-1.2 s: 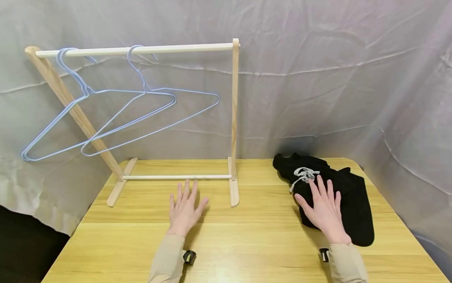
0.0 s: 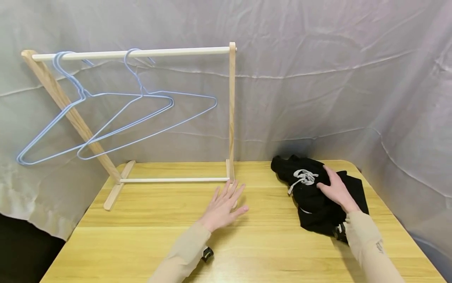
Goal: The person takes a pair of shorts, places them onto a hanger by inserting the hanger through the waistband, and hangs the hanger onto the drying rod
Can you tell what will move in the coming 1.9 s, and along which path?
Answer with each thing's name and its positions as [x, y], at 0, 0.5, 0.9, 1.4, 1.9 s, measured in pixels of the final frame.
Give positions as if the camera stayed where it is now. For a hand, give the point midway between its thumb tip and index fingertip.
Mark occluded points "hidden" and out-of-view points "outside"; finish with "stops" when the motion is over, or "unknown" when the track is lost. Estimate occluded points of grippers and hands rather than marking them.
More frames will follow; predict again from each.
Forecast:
black shorts with white drawstring: [321, 197] [320, 197] [317, 201] [313, 212] [309, 215]
left hand: [247, 195] [264, 193] [270, 190] [271, 193] [268, 204]
right hand: [322, 174] [320, 181] [319, 190] [314, 201] [313, 204]

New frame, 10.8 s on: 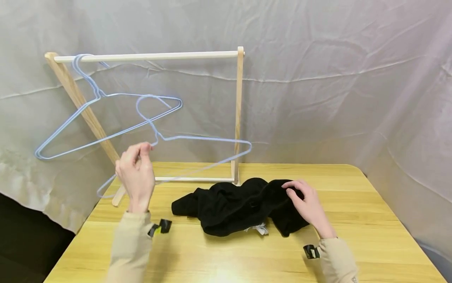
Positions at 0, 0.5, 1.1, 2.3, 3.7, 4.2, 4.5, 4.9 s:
light blue wire hanger: [169, 160] [201, 185] [213, 191] [236, 199] [252, 207] [271, 195] [275, 192] [279, 190]
left hand: [151, 145] [191, 173] [206, 177] [232, 188] [247, 195] [259, 218] [243, 232] [225, 229]
right hand: [286, 188] [285, 186] [285, 185] [284, 190] [263, 192] [280, 181] [286, 179] [292, 176]

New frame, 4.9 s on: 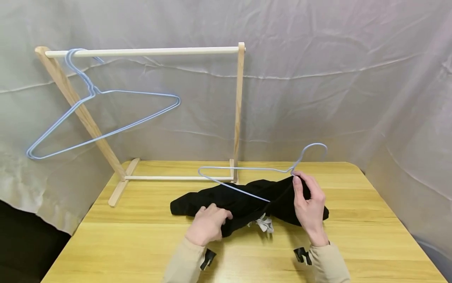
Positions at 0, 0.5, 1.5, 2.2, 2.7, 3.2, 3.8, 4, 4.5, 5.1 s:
light blue wire hanger: [280, 189] [285, 187] [287, 188] [279, 198] [266, 201] [258, 204] [254, 200] [253, 197] [255, 194] [251, 191]
left hand: [225, 228] [216, 215] [208, 180] [208, 179] [230, 192] [237, 199] [230, 193] [228, 192] [221, 192] [216, 187]
right hand: [293, 175] [300, 174] [303, 174] [290, 183] [275, 188] [266, 192] [275, 188] [278, 186] [286, 181] [291, 178]

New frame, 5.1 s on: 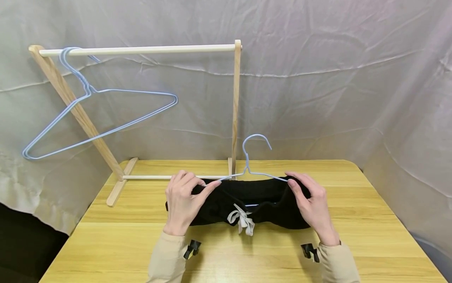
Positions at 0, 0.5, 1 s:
black shorts with white drawstring: [247, 203] [246, 203] [237, 192]
light blue wire hanger: [249, 189] [250, 188] [236, 169]
left hand: [213, 186] [213, 185] [197, 170]
right hand: [288, 176] [291, 176] [295, 144]

